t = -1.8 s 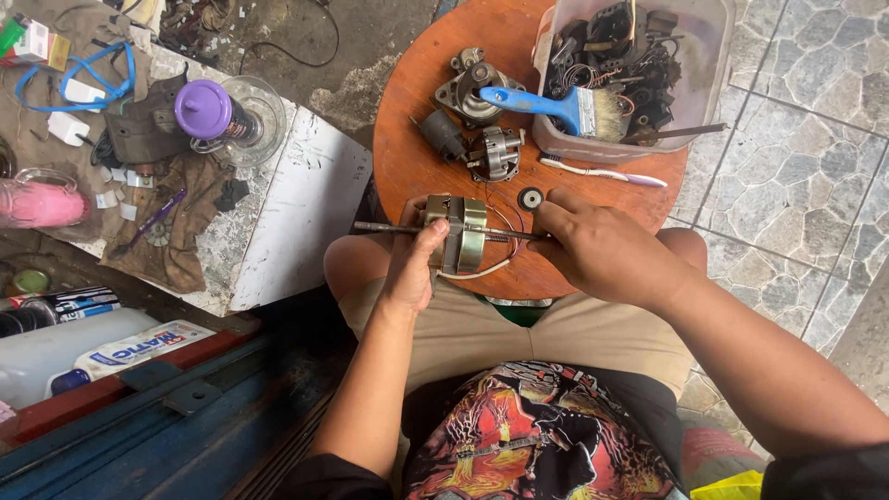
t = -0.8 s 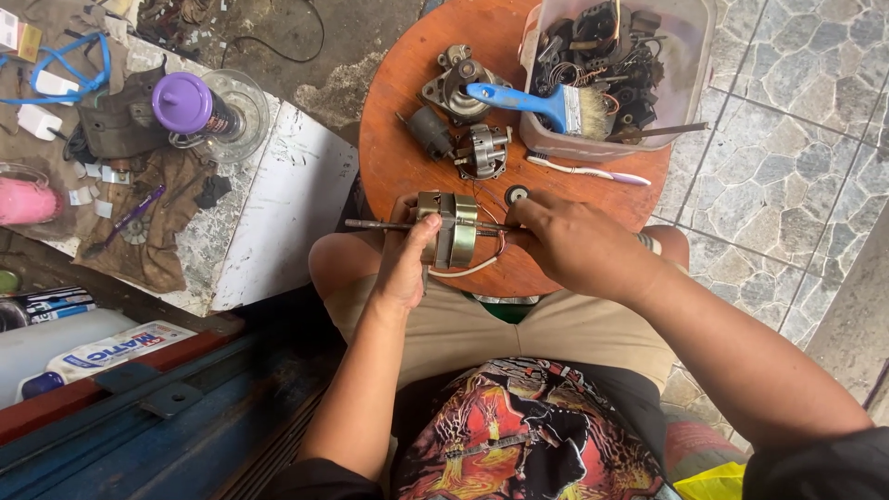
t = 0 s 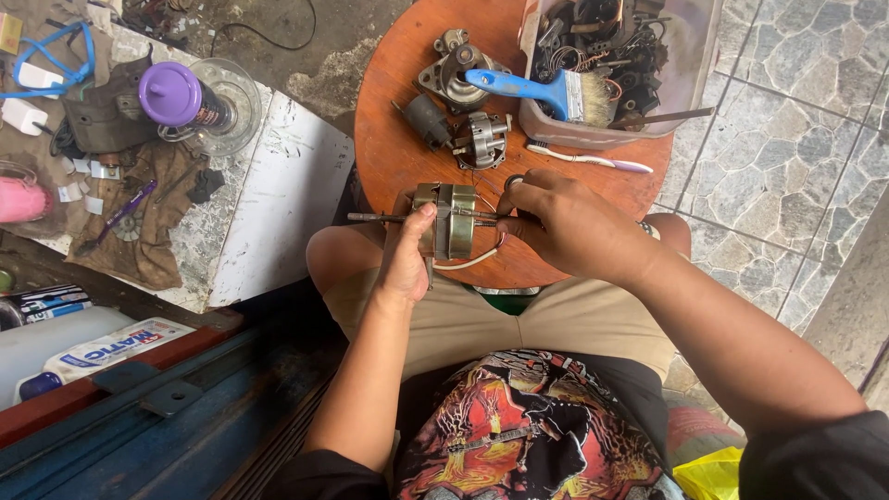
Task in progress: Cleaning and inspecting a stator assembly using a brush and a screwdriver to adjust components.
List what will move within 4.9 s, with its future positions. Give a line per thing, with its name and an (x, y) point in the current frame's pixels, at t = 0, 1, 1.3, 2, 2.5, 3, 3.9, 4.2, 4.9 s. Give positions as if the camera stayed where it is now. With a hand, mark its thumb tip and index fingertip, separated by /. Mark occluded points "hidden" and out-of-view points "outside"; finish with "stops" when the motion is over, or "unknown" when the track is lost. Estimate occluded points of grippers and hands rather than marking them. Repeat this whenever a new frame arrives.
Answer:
brass-coloured motor stator assembly with shaft and wires: (444, 221) (429, 219) (432, 213) (451, 211) (451, 212) (454, 215) (454, 211) (463, 213) (463, 210)
screwdriver with American flag handle: (514, 218) (545, 168) stops
left hand: (430, 200)/(433, 188) (409, 214)/(403, 202) (416, 203)/(412, 189) (438, 194)/(437, 183) (438, 197)/(436, 184) (440, 197)/(442, 184) (441, 193)/(432, 190) (451, 195)/(439, 186) (456, 182)/(454, 190)
right hand: (497, 226)/(507, 215) (479, 180)/(478, 179) (494, 166)/(491, 163) (469, 209)/(473, 193) (469, 209)/(472, 198) (472, 209)/(477, 203) (516, 203)/(513, 191) (509, 178)/(499, 178) (459, 194)/(455, 189)

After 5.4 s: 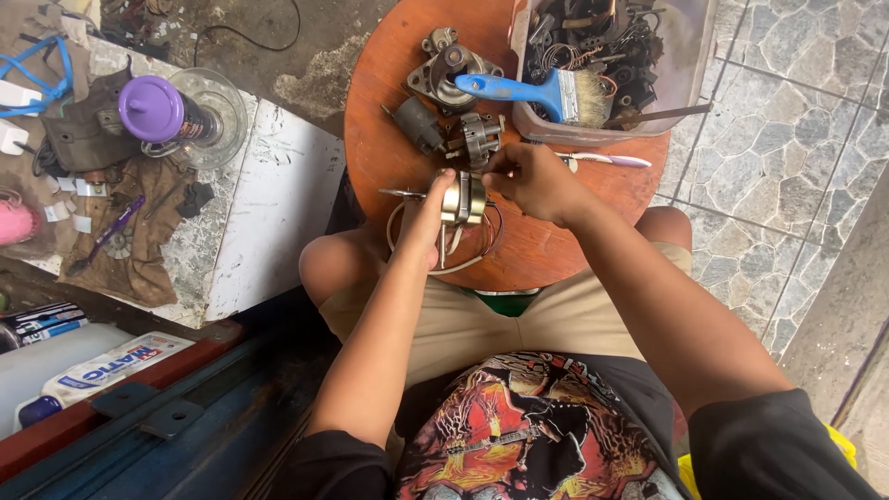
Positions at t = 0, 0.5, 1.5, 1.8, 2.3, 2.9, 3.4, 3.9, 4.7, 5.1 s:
brass-coloured motor stator assembly with shaft and wires: (460, 197) (466, 194) (455, 215) (474, 222) stops
small dark screw: hidden hidden (484, 196) (486, 199) (493, 207) (494, 214) (490, 219) (492, 228) (498, 231) (501, 236)
left hand: (459, 167)/(442, 187) (443, 168)/(434, 192) (434, 212)/(415, 206) (464, 205)/(462, 182) (486, 223)/(480, 210) (474, 230)/(480, 204) (476, 231)/(482, 203) (480, 233)/(481, 210) (495, 246)/(492, 218) (491, 235)/(490, 214)
right hand: (488, 183)/(487, 178) (482, 202)/(482, 199) (493, 197)/(496, 191) (504, 200)/(502, 178) (505, 210)/(503, 198) (512, 220)/(536, 192) (506, 224)/(529, 212) (503, 233)/(507, 234) (516, 227)/(524, 243) (509, 242)/(511, 236)

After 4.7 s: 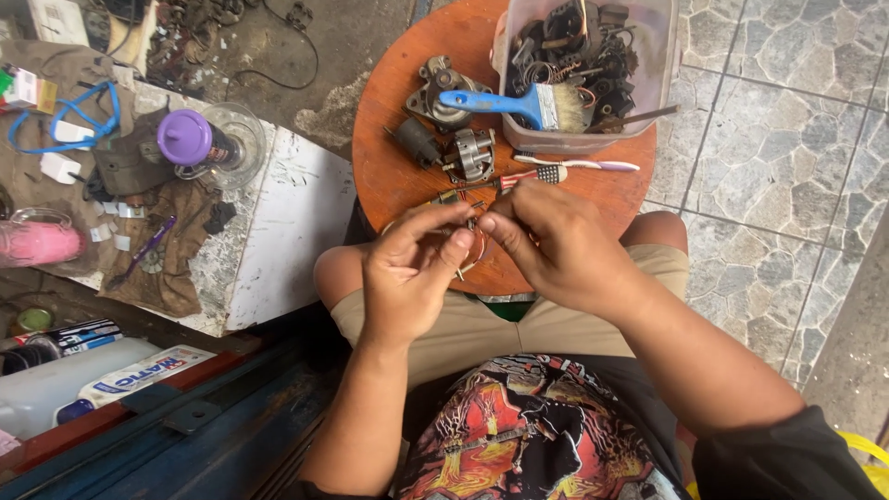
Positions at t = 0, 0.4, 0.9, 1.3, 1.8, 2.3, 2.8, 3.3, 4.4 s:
brass-coloured motor stator assembly with shaft and wires: (447, 211) (447, 211) (447, 211) (447, 211) (447, 211) (447, 211) (447, 211) (447, 213) (474, 215)
small dark screw: (474, 221) (476, 225) (478, 219) (490, 232) (489, 242) (491, 217) (524, 207) hidden hidden
left hand: (471, 234)/(467, 209) (470, 226)/(469, 209) (473, 225)/(471, 210) (484, 246)/(482, 226) (484, 250)/(482, 234) (487, 225)/(484, 212) (438, 208)/(429, 186) (455, 253)/(427, 195) (469, 246)/(464, 216)
right hand: (488, 215)/(497, 231) (481, 227)/(481, 221) (495, 218)/(493, 211) (499, 237)/(494, 227) (501, 243)/(500, 243) (508, 218)/(504, 212) (527, 212)/(526, 206) (525, 214)/(529, 211) (471, 259)/(480, 190)

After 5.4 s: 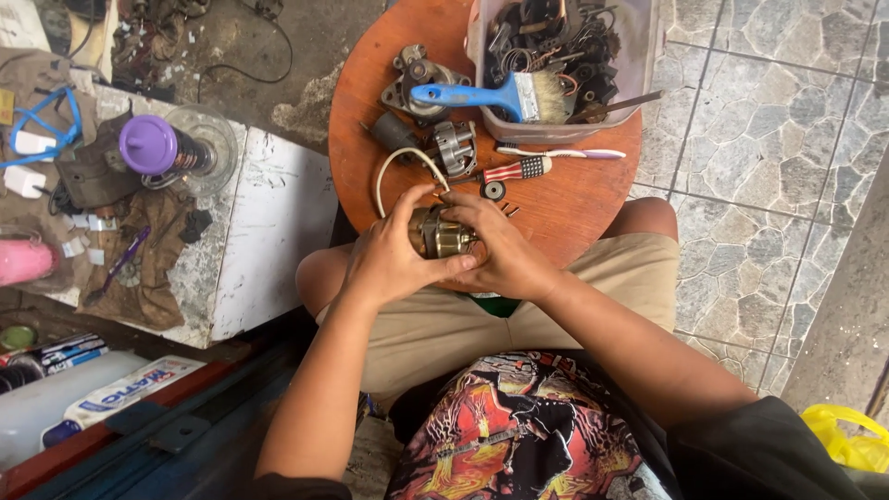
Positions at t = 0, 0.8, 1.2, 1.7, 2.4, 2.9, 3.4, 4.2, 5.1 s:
brass-coloured motor stator assembly with shaft and wires: (439, 233) (416, 221) (404, 215) (396, 205) (399, 204) (401, 206) (403, 205) (404, 204) (410, 203)
screwdriver with American flag handle: (508, 171) (503, 166) (511, 193) (504, 210) (509, 210) (503, 209) (490, 202) (479, 198) (515, 176)
left hand: (471, 270)/(432, 188) (450, 251)/(402, 201) (438, 239)/(396, 199) (431, 216)/(386, 192) (431, 216)/(393, 185) (435, 219)/(396, 186) (437, 219)/(400, 185) (443, 215)/(403, 179) (445, 213)/(405, 179)
right hand: (443, 272)/(443, 214) (511, 186)/(511, 181) (515, 214)/(510, 190) (501, 225)/(499, 211) (505, 230)/(504, 200) (490, 227)/(489, 201) (480, 204)/(486, 204) (464, 207)/(470, 194) (474, 176)/(481, 168)

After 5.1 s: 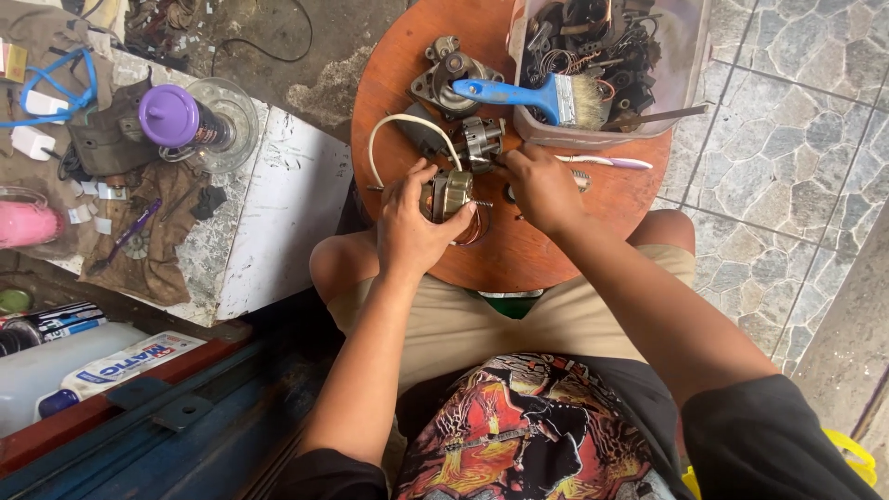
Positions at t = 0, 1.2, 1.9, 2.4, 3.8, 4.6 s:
left hand: (473, 208)/(435, 171) (471, 208)/(434, 176) (473, 207)/(438, 174) (463, 197)/(439, 168) (430, 159)/(427, 164) (429, 157)/(428, 160)
right hand: (500, 173)/(507, 165) (460, 181)/(460, 174) (463, 177)/(462, 172) (463, 164)/(463, 164) (459, 155)/(450, 137) (458, 151)/(451, 127)

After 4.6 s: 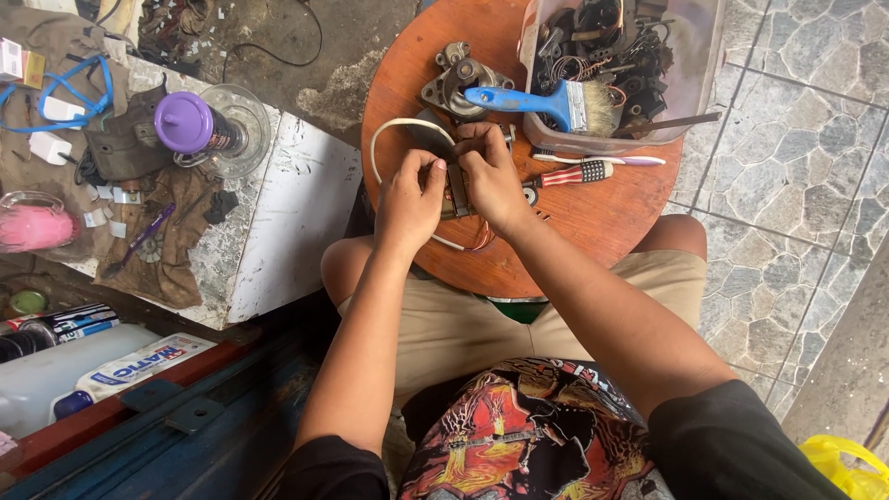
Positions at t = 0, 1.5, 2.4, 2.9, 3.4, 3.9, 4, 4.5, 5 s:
left hand: (439, 163)/(438, 166) (432, 164)/(434, 167) (434, 164)/(436, 166) (436, 169)/(437, 170) (420, 163)/(426, 162) (419, 161)/(425, 159) (419, 162)/(426, 160) (425, 161)/(426, 150) (426, 161)/(427, 149)
right hand: (468, 157)/(461, 132) (467, 159)/(464, 146) (466, 157)/(461, 144) (467, 160)/(463, 162) (470, 151)/(464, 142) (449, 149)/(449, 148) (448, 149)/(448, 151) (448, 148)/(451, 166) (451, 139)/(455, 183)

